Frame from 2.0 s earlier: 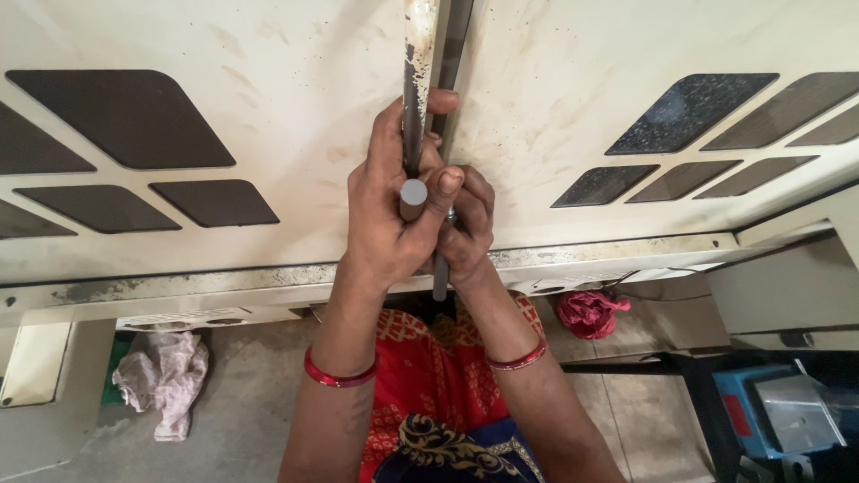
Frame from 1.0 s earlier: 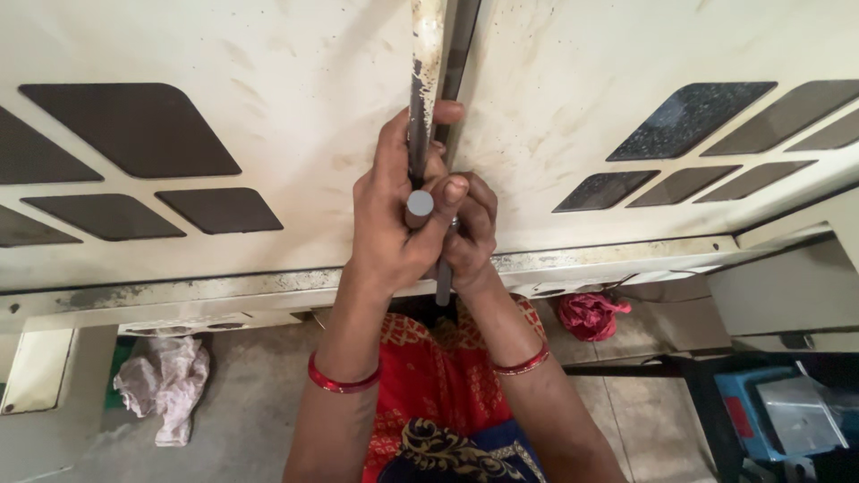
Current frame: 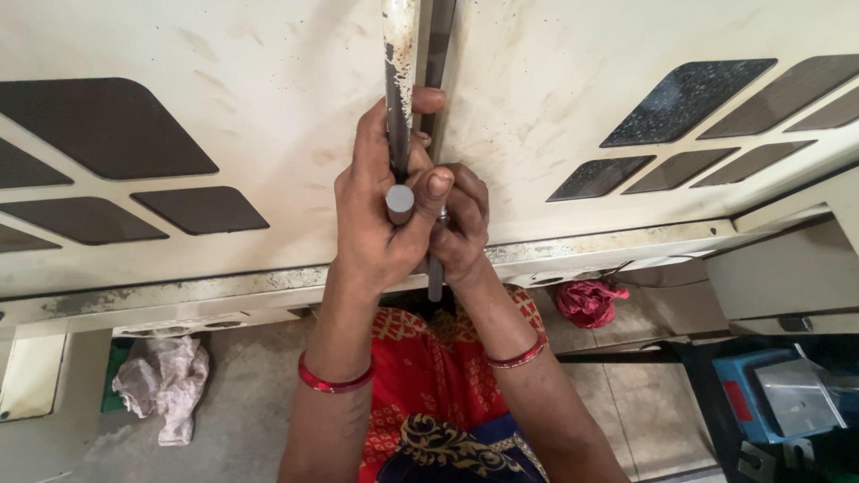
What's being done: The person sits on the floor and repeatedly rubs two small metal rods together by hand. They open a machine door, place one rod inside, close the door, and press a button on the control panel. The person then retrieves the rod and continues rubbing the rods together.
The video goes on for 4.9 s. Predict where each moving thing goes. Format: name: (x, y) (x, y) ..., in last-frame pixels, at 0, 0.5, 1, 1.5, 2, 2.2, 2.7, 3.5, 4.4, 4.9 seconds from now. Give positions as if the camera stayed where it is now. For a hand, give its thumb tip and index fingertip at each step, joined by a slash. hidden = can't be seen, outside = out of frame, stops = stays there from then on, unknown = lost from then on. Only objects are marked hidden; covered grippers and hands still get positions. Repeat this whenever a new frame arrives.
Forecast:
cream sliding machine door with long handle: (217, 148) (206, 146) (102, 150) (57, 169) outside outside outside outside stops
cream sliding machine door with latch: (627, 127) (656, 131) (721, 121) (724, 120) (727, 116) (755, 113) (766, 179) hidden hidden hidden
dark steel rod: (400, 205) (357, 204) (228, 217) (174, 228) (29, 241) outside outside hidden (260, 275) (264, 260)
dark steel rod with shiny tip: (438, 255) (470, 232) (542, 218) (543, 216) (580, 209) (645, 194) (789, 243) (392, 298) (153, 39) hidden
left hand: (453, 165)/(419, 101) (422, 169)/(411, 107) (233, 155)/(227, 121) (175, 155)/(161, 128) (31, 185)/(47, 157) outside outside (88, 66)/(80, 69) (271, 294)/(249, 265) (277, 289)/(250, 255)
right hand: (391, 217)/(411, 212) (426, 206)/(441, 209) (507, 200)/(517, 194) (510, 193)/(518, 188) (562, 171)/(559, 182) (643, 170)/(642, 168) (795, 215)/(832, 205) (378, 301)/(369, 277) (159, 38)/(200, 12) outside

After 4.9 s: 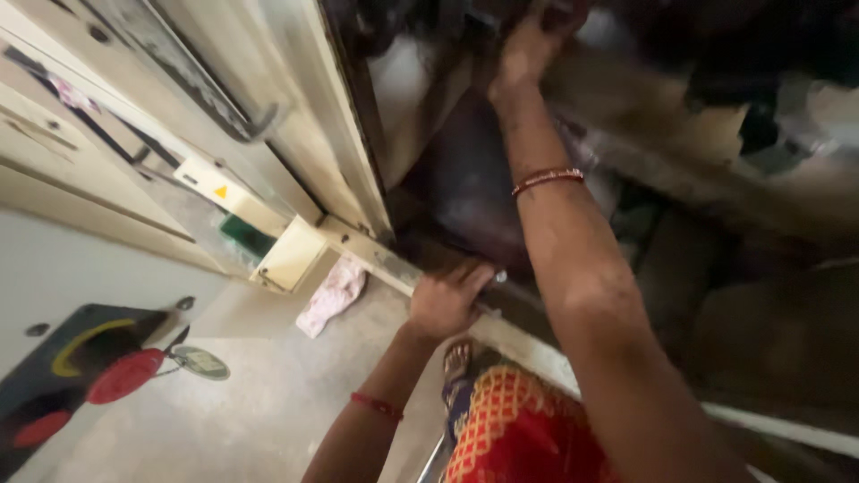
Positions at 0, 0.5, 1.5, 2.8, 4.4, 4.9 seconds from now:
dark steel rod: (497, 279) (494, 273) (459, 285) outside hidden hidden
shiny machined steel rod: hidden hidden (470, 266) outside outside outside
left hand: (482, 307)/(493, 268) (478, 302)/(490, 262) (465, 277)/(468, 256) outside outside outside
right hand: (552, 6)/outside (516, 17)/(532, 23) (515, 200)/(534, 171) outside unknown

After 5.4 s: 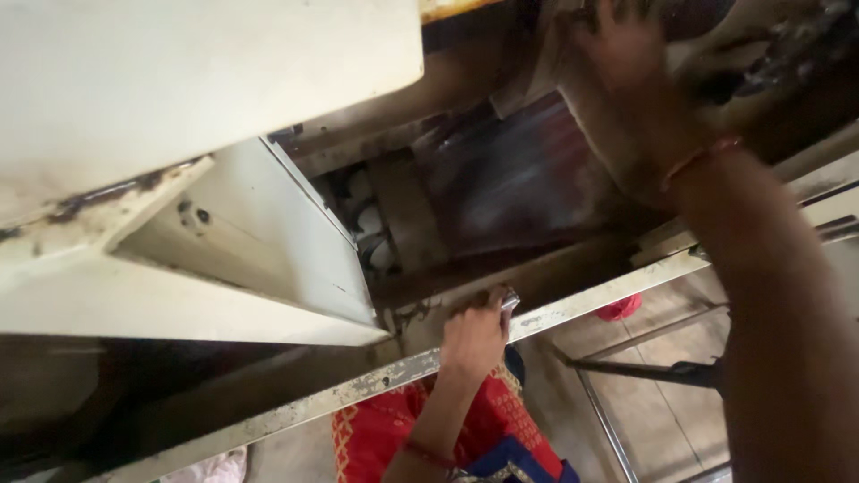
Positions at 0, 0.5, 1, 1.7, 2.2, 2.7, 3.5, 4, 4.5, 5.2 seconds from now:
cream sliding machine door with latch: (825, 215) (825, 215) (825, 215) (825, 215) (766, 189) (706, 203) (429, 328) (428, 320) (499, 293) (506, 209)
shiny machined steel rod: (509, 299) (492, 288) (486, 281) (479, 279) (503, 291) (499, 304) outside outside outside outside
shiny machined steel rod: (513, 305) (496, 292) (490, 286) (484, 283) (507, 296) (504, 309) outside outside outside outside
left hand: (507, 308)/(499, 289) (491, 299)/(485, 278) (488, 294)/(481, 276) (482, 294)/(474, 278) (500, 302)/(498, 282) (499, 310)/(500, 289) outside outside outside outside

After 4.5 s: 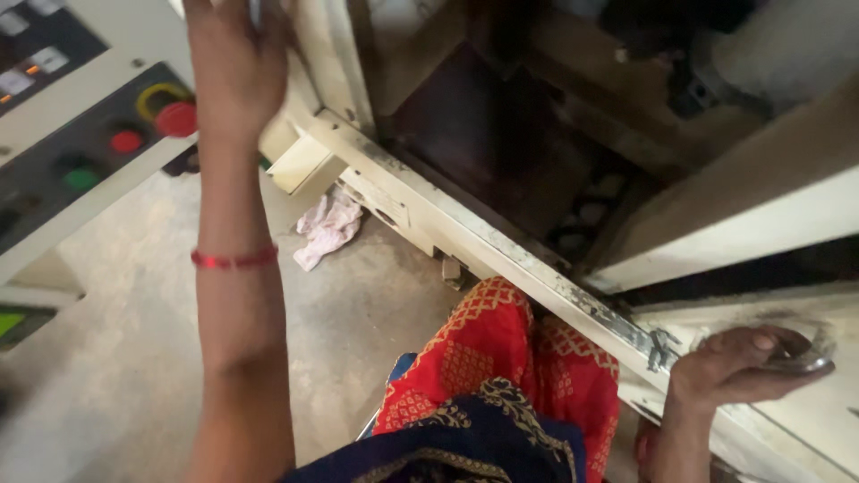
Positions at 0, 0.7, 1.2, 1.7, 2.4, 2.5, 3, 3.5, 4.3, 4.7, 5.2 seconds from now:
cream sliding machine door with long handle: (315, 54) outside (584, 87) (678, 230) stops
cream sliding machine door with latch: (792, 376) outside outside (846, 310) stops
shiny machined steel rod: (251, 146) (398, 33) (670, 192) (669, 299) outside outside outside outside outside outside outside
shiny machined steel rod: (259, 149) (409, 36) (680, 199) (677, 303) (613, 393) (596, 384) (607, 382) (595, 370) (576, 358) (578, 358) (566, 361)
left hand: (276, 16)/(268, 2) (433, 43)/(430, 37) (698, 212)/(692, 214) (707, 303)/(716, 296) (650, 382)/(645, 389) (638, 372)/(634, 378) (646, 368)/(640, 377) (628, 356)/(625, 368) (611, 339)/(607, 352) (612, 340)/(610, 353) (600, 342)/(602, 346)
right hand: (768, 334)/(795, 324) (715, 312)/(734, 302) (710, 316)/(737, 295) (675, 378)/(687, 350) outside outside outside outside outside outside outside

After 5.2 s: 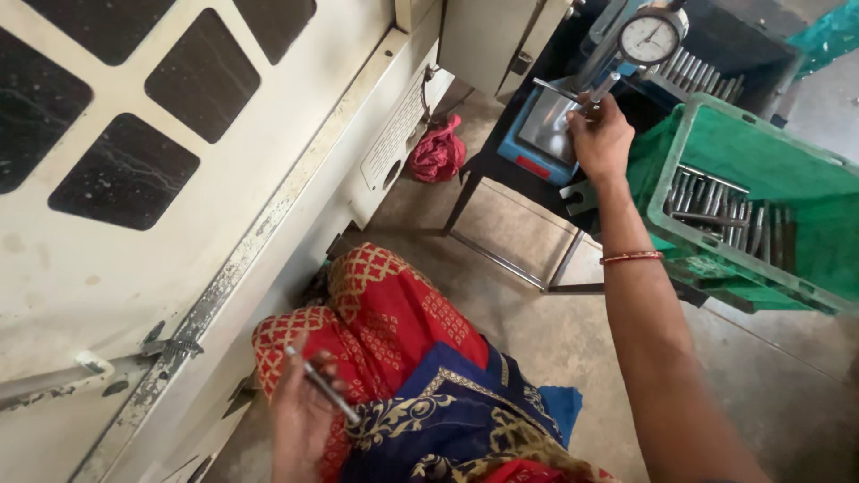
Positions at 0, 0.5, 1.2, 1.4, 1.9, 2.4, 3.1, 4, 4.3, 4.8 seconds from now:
shiny machined steel rod: (597, 97) (375, 327) (374, 351) (359, 363) (351, 367) (348, 366) (349, 367) (369, 353) (397, 368) (388, 369)
shiny machined steel rod: (322, 385) (364, 324) (540, 187) (593, 124) (587, 122) (605, 93) (608, 85) (492, 250) (407, 361) (397, 364)
left hand: (293, 356)/(307, 333) (346, 314)/(358, 290) (361, 328)/(370, 307) (344, 339)/(352, 321) (335, 344)/(342, 328) (332, 345)/(340, 328) (333, 347)/(341, 331) (355, 336)/(365, 314) (386, 332)/(398, 321) (369, 347)/(381, 326)
right hand: (571, 114)/(587, 100) (396, 349)/(392, 331) (499, 221)/(502, 204) (563, 142)/(570, 129) (561, 143)/(576, 133) (576, 119)/(590, 112) (578, 113)/(594, 105) (504, 240)/(495, 235) (490, 273)/(488, 259) (574, 200)/(574, 186)

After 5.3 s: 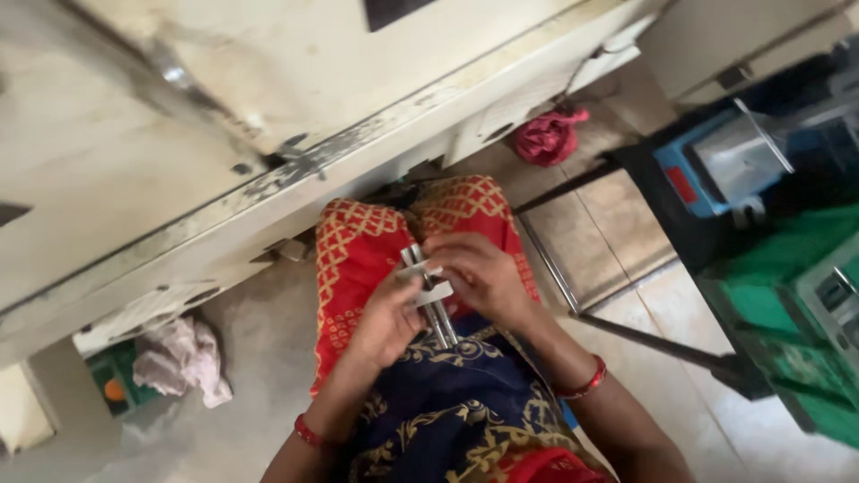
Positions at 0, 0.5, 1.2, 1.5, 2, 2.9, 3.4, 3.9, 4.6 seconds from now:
shiny machined steel rod: (425, 299) (399, 281) (376, 302) (373, 307) (388, 329) (356, 323) (360, 335) (353, 316) (346, 313)
shiny machined steel rod: (436, 295) (414, 275) (397, 282) (387, 284) (400, 309) (376, 302) (392, 326) (383, 300) (370, 290)
flat U-notched metal gauge: (425, 283) (387, 292) (340, 316) (335, 320) (328, 317) (309, 338) (306, 326) (311, 335) (322, 326)
left hand: (411, 274)/(427, 257) (396, 289)/(392, 263) (354, 277)/(380, 282) (354, 277)/(375, 279) (343, 280)/(367, 283) (330, 291)/(356, 298) (325, 284)/(348, 292) (333, 284)/(359, 295) (336, 283)/(359, 293)
right hand: (442, 278)/(431, 259) (421, 306)/(412, 275) (400, 304)/(401, 302) (387, 317)/(387, 304) (372, 336)/(387, 326) (370, 331)/(377, 324) (375, 348)/(379, 335) (372, 325)/(373, 317) (369, 325)/(368, 305)

